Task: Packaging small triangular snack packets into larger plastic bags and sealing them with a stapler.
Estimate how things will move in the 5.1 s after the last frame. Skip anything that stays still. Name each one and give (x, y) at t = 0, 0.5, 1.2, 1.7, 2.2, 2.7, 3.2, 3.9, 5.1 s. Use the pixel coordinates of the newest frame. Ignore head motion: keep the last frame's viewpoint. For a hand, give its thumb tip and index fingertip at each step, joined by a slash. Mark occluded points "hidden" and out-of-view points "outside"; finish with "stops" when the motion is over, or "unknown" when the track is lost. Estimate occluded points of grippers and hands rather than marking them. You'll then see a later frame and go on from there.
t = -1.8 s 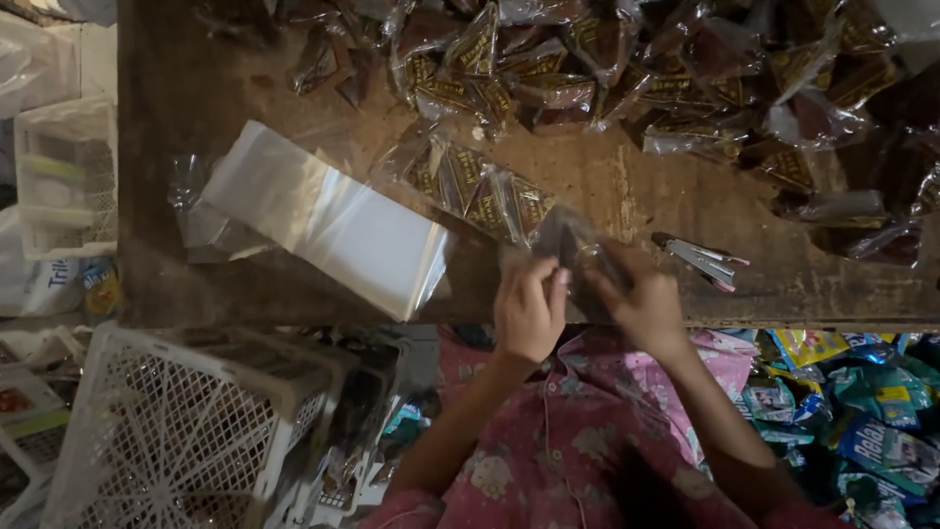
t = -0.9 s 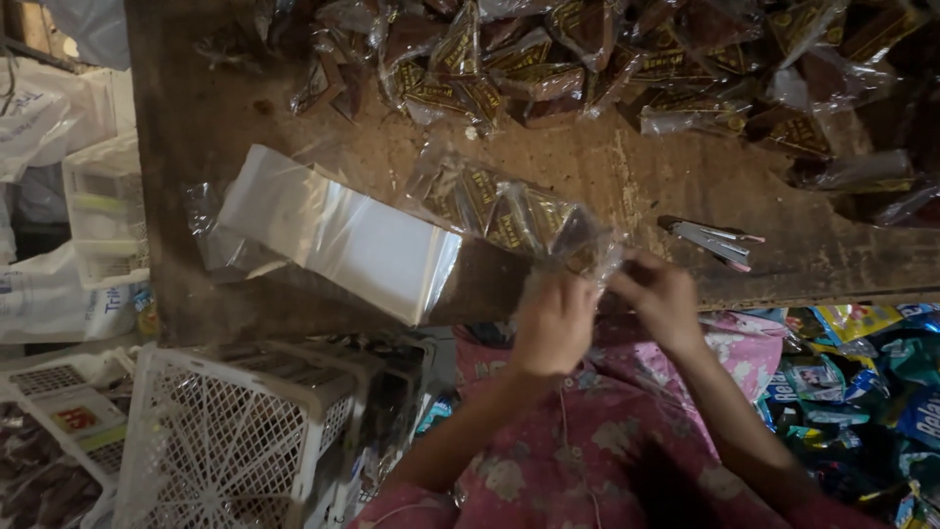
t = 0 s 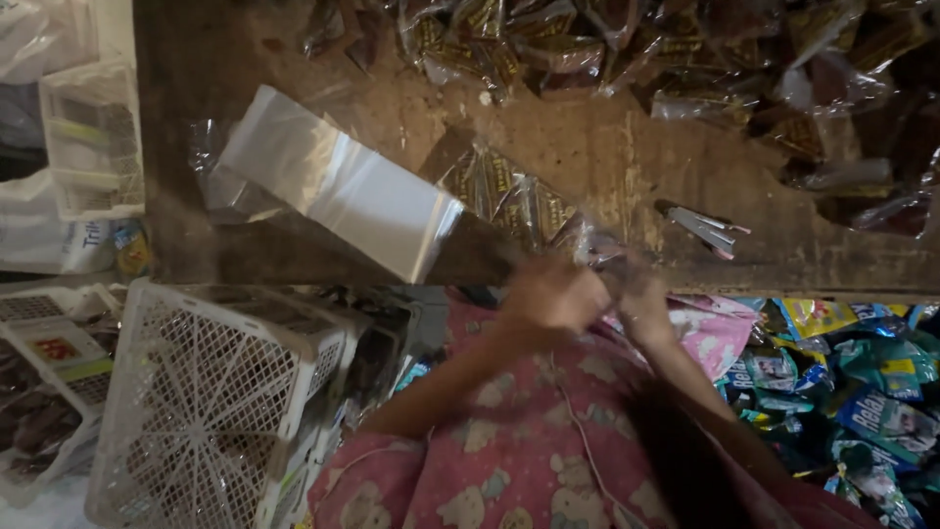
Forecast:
small metal stapler: (701, 229) (701, 229) hidden hidden hidden hidden hidden (601, 231) hidden
clear plastic bag of snacks: (526, 209) (584, 204) (648, 222) (619, 247) (620, 240) (579, 264) (577, 246) (552, 250) hidden
bunch of triangular snack packets: hidden hidden hidden hidden hidden hidden hidden (458, 51) (403, 1)
left hand: (608, 288)/(600, 270) (611, 246)/(598, 140) (627, 238)/(620, 206) (569, 240)/(565, 254) (612, 222)/(609, 222) (581, 241)/(579, 238) (596, 244)/(575, 205) (571, 237)/(546, 222) (431, 225)/(425, 230)
right hand: (595, 280)/(598, 260) (657, 208)/(622, 241) (763, 241)/(784, 197) (677, 206)/(678, 215) (660, 216)/(670, 219) (589, 266)/(585, 236) (645, 175)/(665, 141) (610, 214)/(601, 214) (356, 43)/outside

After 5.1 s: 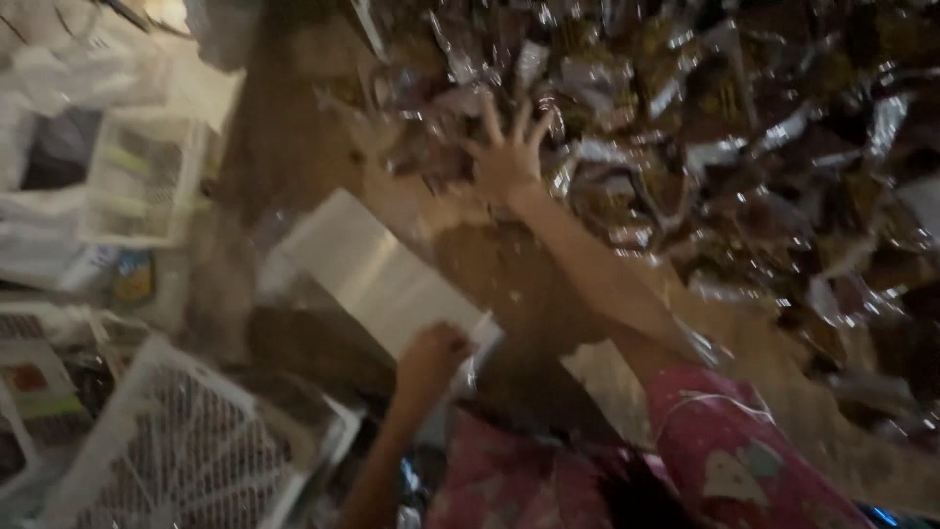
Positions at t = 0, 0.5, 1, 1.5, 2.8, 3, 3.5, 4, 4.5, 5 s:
clear plastic bag: hidden hidden (414, 296) (414, 294) (480, 301) (479, 318) (482, 316) (486, 320) (493, 323) (503, 324)
bunch of triangular snack packets: (492, 154) (646, 284) (655, 293) (655, 293) (655, 293) (655, 293) (655, 293) (655, 293) hidden hidden
triangular snack packet: hidden hidden hidden (647, 327) (598, 360) (609, 371) (611, 372) (555, 361) hidden hidden
triangular snack packet: hidden hidden hidden hidden (606, 307) (606, 307) (606, 307) (606, 307) (605, 303) (575, 361)
triangular snack packet: hidden hidden hidden hidden (677, 329) (677, 329) (677, 329) (677, 329) (690, 328) (639, 351)
left hand: (473, 348)/(465, 351) (473, 356)/(465, 354) (463, 349)/(464, 342) (467, 331)/(447, 335) (536, 360)/(527, 373) (531, 389)/(527, 385) (526, 376)/(524, 380) (555, 403)/(550, 399) (614, 340)/(614, 296) (609, 387)/(570, 328)
right hand: (448, 184)/(452, 136) (588, 304)/(598, 262) (727, 372)/(741, 372) (634, 342)/(638, 326) (574, 373)/(621, 344) (591, 399)/(621, 347) (596, 394)/(621, 344) (563, 380)/(568, 367) (644, 346)/(660, 326) (622, 370)/(649, 334)

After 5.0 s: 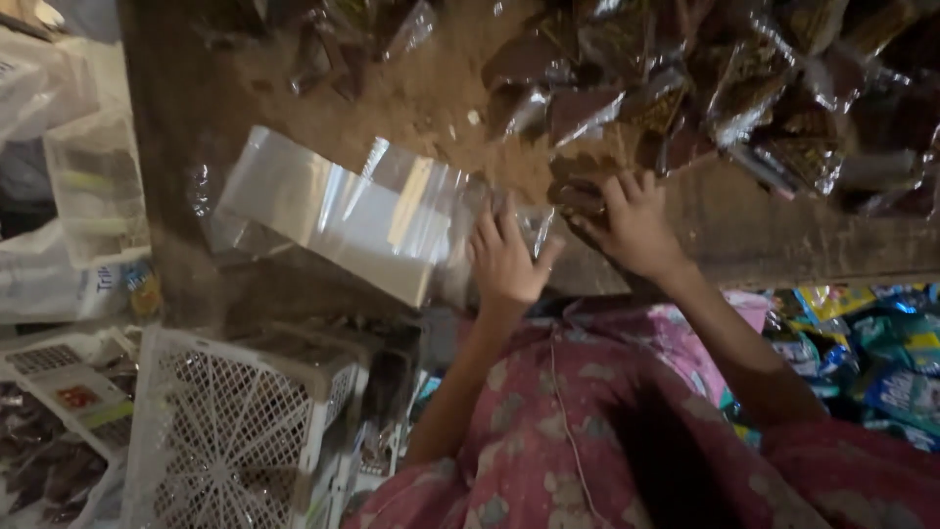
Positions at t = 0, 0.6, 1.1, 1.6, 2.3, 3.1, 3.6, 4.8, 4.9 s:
clear plastic bag: (448, 213) (436, 206) (442, 182) (442, 177) (439, 167) (471, 192) (459, 190) (461, 174) (454, 174)
triangular snack packet: (526, 228) (523, 247) hidden hidden hidden hidden hidden hidden hidden
triangular snack packet: (587, 198) (549, 241) hidden hidden hidden hidden hidden hidden hidden
triangular snack packet: hidden hidden (564, 128) (592, 155) hidden hidden hidden hidden hidden
triangular snack packet: hidden hidden hidden hidden hidden (504, 120) (504, 120) (553, 215) (523, 213)
left hand: (562, 242)/(508, 194) (547, 274)/(524, 204) (504, 236)/(478, 194) (513, 224)/(503, 173) (516, 212)/(497, 158) (547, 258)/(540, 252) (544, 201)/(539, 189) (582, 267)/(544, 204) (547, 246)/(534, 220)
right hand: (578, 224)/(594, 178) (550, 255)/(537, 213) (564, 168)/(539, 143) (591, 135)/(607, 149) (513, 110)/(564, 56) (548, 233)/(548, 211) (604, 179)/(608, 161) (550, 235)/(547, 205) (559, 233)/(563, 194)

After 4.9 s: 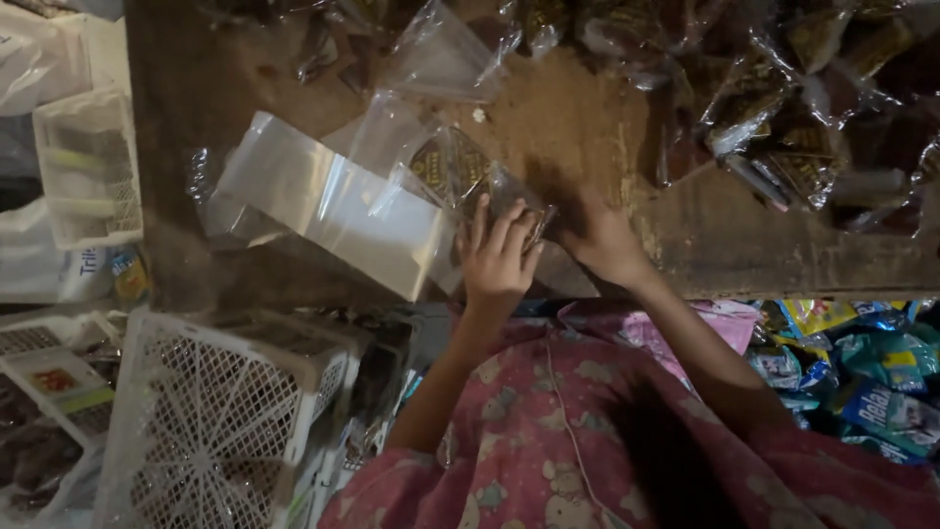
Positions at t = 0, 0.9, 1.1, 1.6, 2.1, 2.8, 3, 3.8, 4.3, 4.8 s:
clear plastic bag: (455, 169) (469, 155) (471, 154) (458, 156) (472, 157) (489, 173) (490, 176) (586, 214) (638, 222) (673, 246)
triangular snack packet: (679, 154) (672, 152) (624, 140) (589, 141) (631, 203) (576, 207) (566, 209) hidden hidden hidden
left hand: (545, 243)/(533, 217) (540, 224)/(534, 196) (543, 223)/(542, 185) (534, 217)/(532, 175) (536, 248)/(527, 243) (587, 243)/(584, 239) (573, 241)/(571, 236) (603, 240)/(611, 184) (623, 237)/(619, 193) (643, 259)/(643, 257)
right hand: (556, 231)/(562, 194) (641, 196)/(667, 151) (600, 184)/(620, 137) (551, 165)/(609, 115) (610, 239)/(638, 201) (582, 221)/(589, 206) (579, 245)/(576, 230) (624, 226)/(606, 192) (873, 53)/(893, 62) (742, 246)/(759, 237)

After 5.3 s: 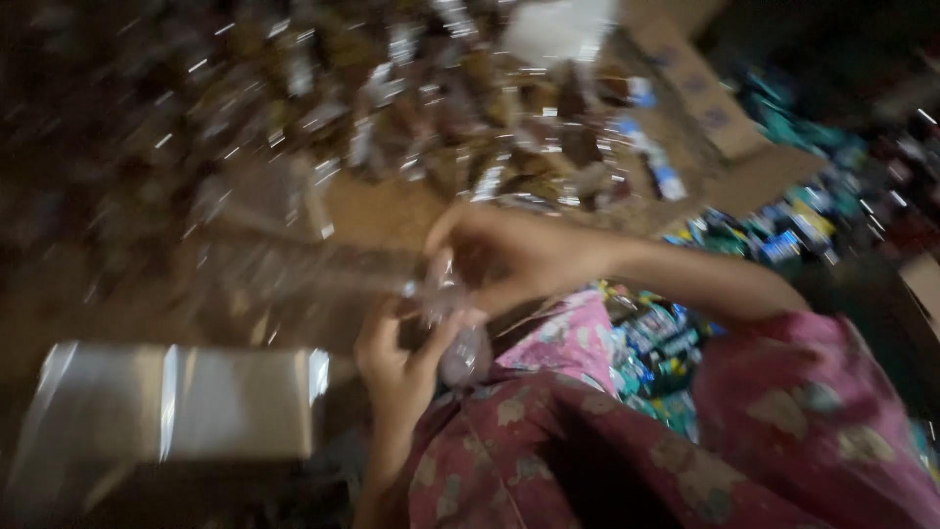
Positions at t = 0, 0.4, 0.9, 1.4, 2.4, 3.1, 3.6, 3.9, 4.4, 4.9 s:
small metal stapler: hidden hidden hidden hidden (498, 259) (526, 217) (510, 226) (534, 237) stops
clear plastic bag: (455, 323) (455, 312) (456, 326) (454, 328) (452, 306) (479, 299) hidden hidden hidden hidden
clear plastic bag: (267, 198) (267, 198) (267, 198) (267, 198) (267, 198) (267, 198) (267, 198) (283, 202) (354, 320) (374, 334)
left hand: (463, 315)/(430, 309) (446, 296)/(435, 298) (450, 309)/(439, 326) (479, 336)/(450, 310) (451, 282)/(437, 288) (496, 307)/(462, 277) (282, 275)/(249, 263) (242, 200)/(227, 201) (303, 285)/(294, 285) (302, 309)/(292, 309)
right hand: (463, 326)/(419, 260) (467, 274)/(461, 261) (469, 322)/(466, 307) (473, 241)/(473, 233) (502, 206)/(488, 239) (555, 175)/(513, 202) (489, 234)/(504, 216) (504, 237)/(516, 218) (386, 272)/(398, 271) (423, 229)/(435, 251)

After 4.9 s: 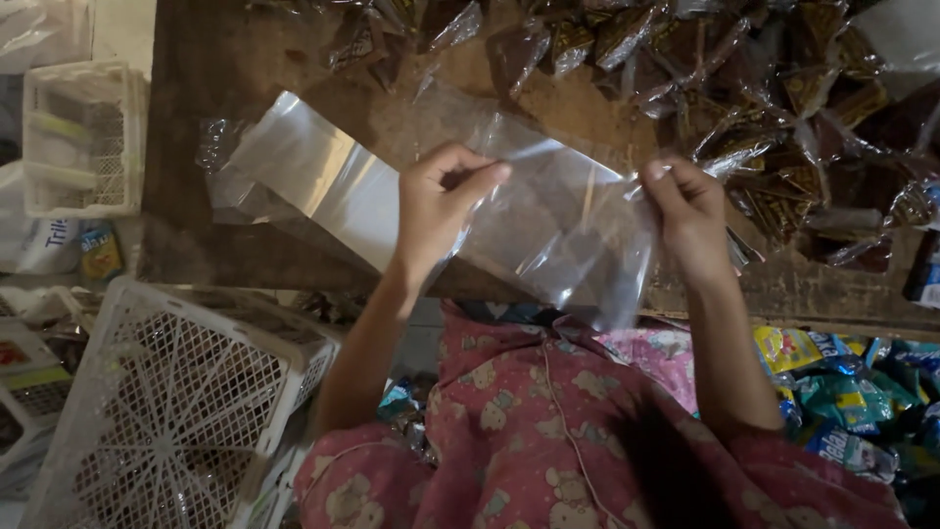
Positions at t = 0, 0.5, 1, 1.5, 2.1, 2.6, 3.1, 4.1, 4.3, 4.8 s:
clear plastic bag: (566, 228) (509, 154) (469, 134) (469, 143) (411, 187) hidden hidden hidden hidden hidden
clear plastic bag: (530, 184) (530, 184) (530, 184) (530, 184) (530, 184) (530, 184) (480, 174) (460, 197) (471, 202) (462, 198)
bunch of triangular snack packets: hidden hidden hidden hidden hidden hidden (624, 87) (593, 137) stops
triangular snack packet: hidden hidden hidden hidden hidden hidden hidden (663, 212) (613, 211) (599, 236)
left hand: (509, 167)/(497, 162) (398, 143)/(388, 156) (408, 104)/(396, 105) (425, 109)/(415, 101) (316, 52)/(280, 110) (370, 146)/(304, 124) (550, 236)/(519, 227) (528, 244)/(516, 248) (528, 244)/(517, 249) (515, 260)/(515, 257)
right hand: (650, 160)/(645, 189) (615, 187)/(626, 178) (532, 160)/(553, 110) (540, 172)/(540, 113) (562, 228)/(552, 224) (661, 115)/(661, 96) (620, 106)/(654, 100) (639, 235)/(676, 228) (579, 207)/(586, 201) (578, 253)/(598, 217)

